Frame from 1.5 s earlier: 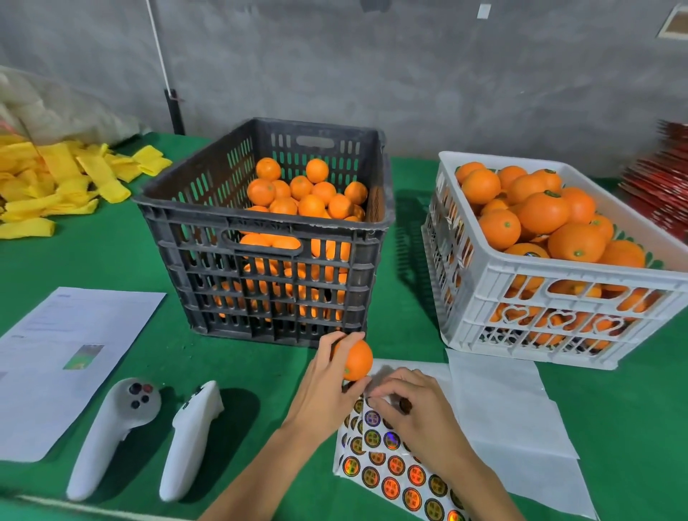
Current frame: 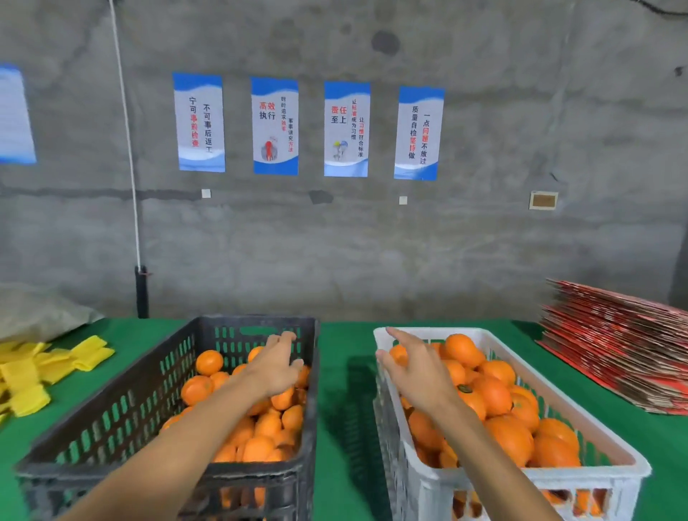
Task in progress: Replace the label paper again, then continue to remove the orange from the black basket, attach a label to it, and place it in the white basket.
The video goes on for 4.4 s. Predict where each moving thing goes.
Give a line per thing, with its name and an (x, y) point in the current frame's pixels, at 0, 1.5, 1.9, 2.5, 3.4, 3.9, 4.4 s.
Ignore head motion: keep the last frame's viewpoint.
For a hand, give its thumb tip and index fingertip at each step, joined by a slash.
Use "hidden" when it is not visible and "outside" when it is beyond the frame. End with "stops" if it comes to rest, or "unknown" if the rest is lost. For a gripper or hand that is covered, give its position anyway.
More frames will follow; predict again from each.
orange: hidden hidden (270, 345) outside outside outside (409, 431)
round holographic sticker: hidden hidden hidden hidden outside outside (414, 439)
right hand: (380, 351)/(389, 328) (243, 390)/(257, 399) (258, 331)/(262, 317) outside/(336, 494) outside outside (413, 442)/(409, 414)

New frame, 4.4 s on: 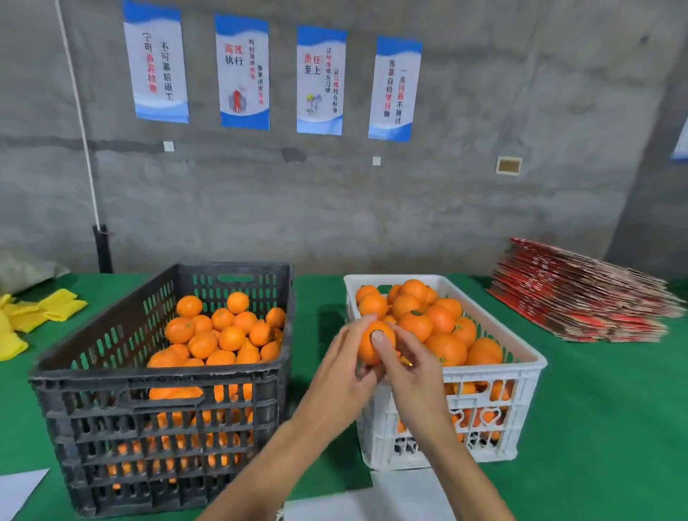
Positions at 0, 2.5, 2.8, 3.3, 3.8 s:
orange: (375, 343) (477, 322) stops
orange: hidden (312, 491) (313, 504) stops
left hand: (382, 363)/(378, 313) (328, 510)/(317, 459) outside/(316, 469) stops
right hand: (376, 336)/(375, 321) (337, 488)/(330, 470) outside/(343, 506) outside/(338, 519) outside

